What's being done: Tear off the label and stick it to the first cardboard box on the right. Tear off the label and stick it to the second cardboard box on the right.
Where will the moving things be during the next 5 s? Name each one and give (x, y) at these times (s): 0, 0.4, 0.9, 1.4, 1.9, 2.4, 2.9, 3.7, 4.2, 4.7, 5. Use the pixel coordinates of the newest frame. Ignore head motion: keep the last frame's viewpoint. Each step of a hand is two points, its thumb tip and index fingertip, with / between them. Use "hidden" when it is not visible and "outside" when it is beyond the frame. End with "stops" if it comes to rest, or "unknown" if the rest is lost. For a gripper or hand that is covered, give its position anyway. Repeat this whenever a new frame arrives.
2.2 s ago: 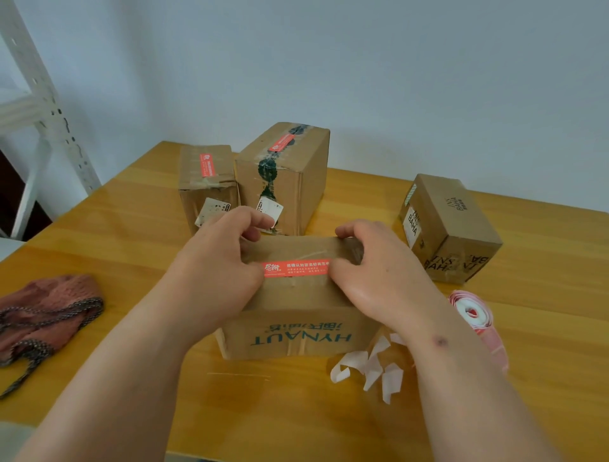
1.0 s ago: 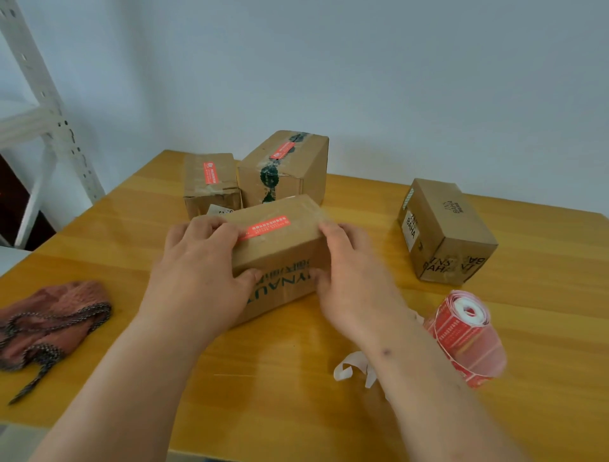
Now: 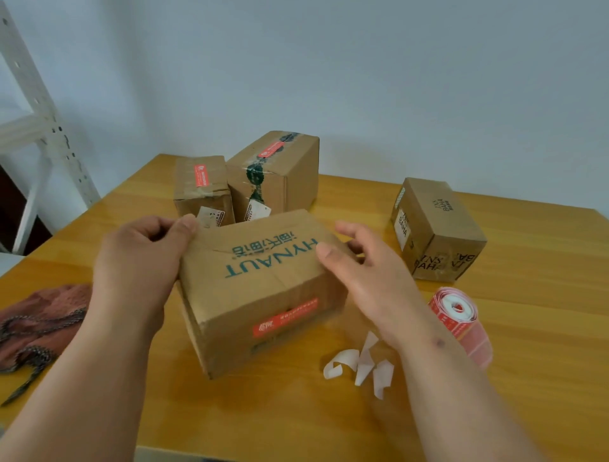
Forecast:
HYNAUT cardboard box: (264, 286) (262, 257) (250, 290) (222, 285) stops
roll of red labels: (455, 316) (455, 316) (455, 316) (459, 346) (456, 324) (456, 349) (454, 366) (461, 382) stops
single red label: hidden hidden hidden hidden (406, 334) (401, 355) (403, 366) (403, 378) stops
left hand: (192, 213)/(199, 229) (180, 202)/(192, 218) (283, 279)/(253, 262) (337, 273)/(340, 265) (400, 325)/(407, 289) (408, 316)/(411, 329) (424, 319)/(417, 346) (427, 327)/(417, 355) (424, 326)/(409, 351) stops
right hand: (320, 241)/(330, 217) (321, 261)/(328, 203) (298, 270)/(308, 265) (433, 283)/(444, 300) (418, 328)/(425, 341) (416, 328)/(430, 339) (414, 323)/(431, 345) (414, 343)/(442, 364) (415, 341)/(441, 361) (416, 341)/(440, 362) (421, 342)/(442, 359)

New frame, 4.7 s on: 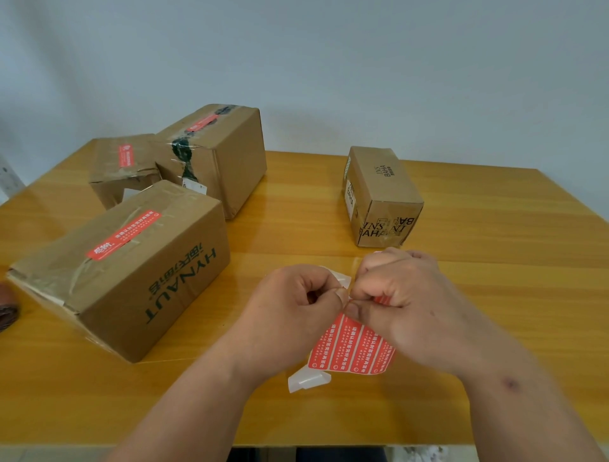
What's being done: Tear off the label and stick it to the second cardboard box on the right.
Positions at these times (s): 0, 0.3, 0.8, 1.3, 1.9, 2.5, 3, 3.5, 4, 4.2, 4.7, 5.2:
roll of red labels: (371, 340) (373, 339) (372, 337) (368, 332) (371, 329) (375, 309) (376, 310) (379, 307) (375, 311) (375, 312) (388, 324) (383, 317)
single red label: (324, 343) (325, 343) (326, 336) (327, 321) (332, 317) (333, 307) (333, 302) (336, 300) (334, 296) (333, 295) (345, 298) (338, 293)
left hand: (348, 287)/(335, 313) (349, 286)/(335, 314) (346, 278)/(339, 312) (350, 283)/(342, 307) (347, 274)/(339, 299) (351, 269)/(346, 286) (349, 273)/(344, 297) (357, 269)/(355, 283) (351, 277)/(352, 291) (346, 276)/(348, 291) (357, 281)/(362, 285) (347, 279)/(354, 283)
right hand: (342, 304)/(364, 323) (344, 304)/(367, 319) (339, 303)/(362, 317) (336, 308)/(362, 313) (342, 302)/(377, 310) (339, 306)/(369, 309) (340, 296)/(364, 307) (337, 310)/(359, 298) (338, 290)/(367, 305) (338, 293)/(362, 301) (345, 303)/(367, 299) (342, 287)/(358, 290)

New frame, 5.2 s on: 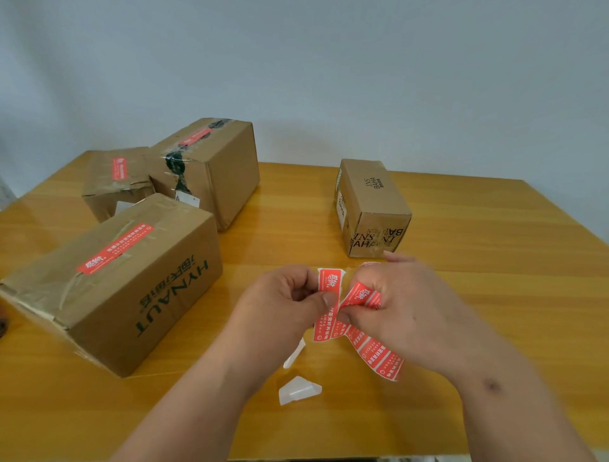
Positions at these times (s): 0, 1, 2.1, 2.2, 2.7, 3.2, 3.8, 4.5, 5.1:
roll of red labels: (369, 329) (371, 328) (381, 320) (381, 315) (360, 310) stops
single red label: (327, 305) (329, 297) (303, 281) (303, 280) (318, 295) (323, 293) (334, 281) (327, 283) (315, 284)
left hand: (336, 291)/(343, 295) (332, 285)/(329, 294) (303, 274)/(305, 277) (305, 274)/(306, 276) (321, 283)/(326, 299) (325, 278)/(311, 271) (343, 287)/(335, 285) (332, 286)/(332, 293) (309, 270)/(315, 286)
right hand: (330, 299)/(347, 301) (339, 307)/(350, 292) (346, 310)/(362, 285) (349, 295)/(360, 275) (355, 256)/(345, 255) (349, 275)/(348, 295) (344, 272)/(334, 291) (335, 276)/(333, 287) (343, 270)/(344, 295)

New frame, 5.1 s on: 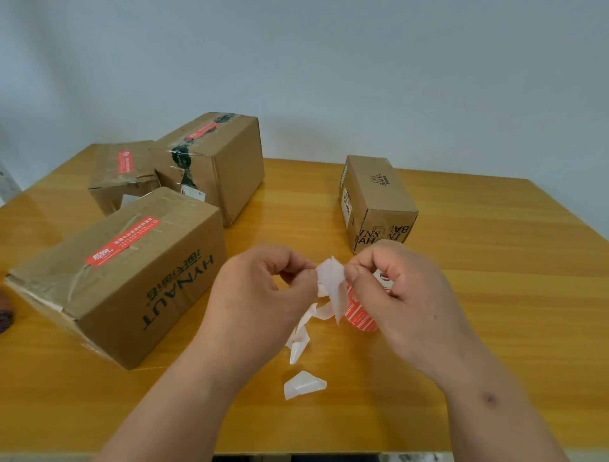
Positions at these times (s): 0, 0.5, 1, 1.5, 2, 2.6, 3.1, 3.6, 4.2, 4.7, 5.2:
single red label: (324, 279) (268, 228) (297, 237) (302, 237) (293, 263) (307, 261) (319, 248) (313, 258) (313, 233) (316, 207) (310, 197)
white label backing strip: (338, 295) (358, 289) (322, 330) stops
left hand: (317, 265)/(323, 281) (230, 220)/(244, 227) (265, 226)/(277, 235) (247, 205)/(284, 230) (278, 260)/(291, 252) (306, 246)/(306, 230) (280, 237)/(287, 235) (318, 251)/(315, 258) (299, 223)/(301, 211) (295, 191)/(301, 199) (285, 205)/(300, 195)
right hand: (351, 266)/(352, 291) (378, 269)/(379, 287) (336, 241)/(325, 228) (338, 242)/(330, 245) (311, 281)/(322, 223) (322, 262)/(321, 251) (347, 245)/(335, 235) (334, 258)/(325, 246) (329, 236)/(322, 222) (365, 196)/(357, 173) (356, 206)/(381, 188)

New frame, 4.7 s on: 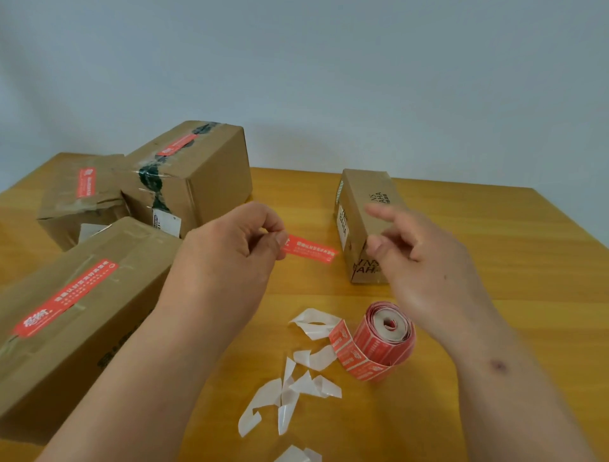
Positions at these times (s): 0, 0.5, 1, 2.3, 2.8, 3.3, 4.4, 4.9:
INS BAHA cardboard box: (366, 222) (371, 223) (307, 236) (235, 376) stops
single red label: (307, 249) (300, 233) (217, 123) (235, 275) (205, 333) (219, 326) (223, 339) (225, 339)
left hand: (282, 229)/(289, 239) (271, 243)/(289, 230) (229, 219)/(200, 151) (200, 293)/(205, 294) (180, 309)/(180, 308) (189, 321)/(191, 299) (194, 325)/(191, 313) (198, 330)/(195, 318)
right hand: (367, 233)/(356, 204) (354, 233)/(382, 211) (362, 205)/(358, 220) (271, 262)/(275, 219) (224, 337)/(247, 306) (256, 284)/(251, 277) (245, 304)/(239, 288) (251, 303)/(240, 285)

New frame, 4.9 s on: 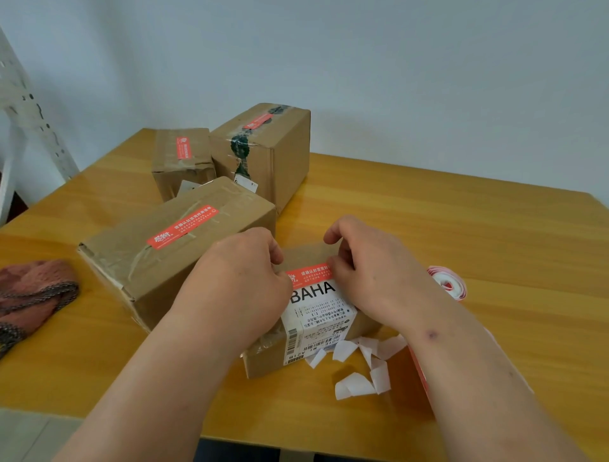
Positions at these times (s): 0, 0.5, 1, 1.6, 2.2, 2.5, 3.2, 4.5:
INS BAHA cardboard box: (309, 311) (309, 311) (309, 311) (309, 311) (312, 304) (312, 291) (336, 255) (327, 269)
roll of red labels: (445, 285) (445, 285) (445, 285) (445, 285) (445, 285) (445, 285) (445, 285) (434, 298)
left hand: (286, 266)/(284, 256) (283, 270)/(280, 253) (281, 252)/(283, 233) (279, 257)/(284, 230) (281, 272)/(267, 247) (283, 291)/(257, 235) (248, 292)/(245, 228) (361, 307)/(377, 278)
right hand: (330, 250)/(321, 235) (334, 251)/(328, 227) (348, 238)/(343, 225) (346, 239)/(347, 231) (335, 255)/(360, 234) (348, 258)/(374, 202) (409, 280)/(420, 205) (414, 340)/(424, 361)

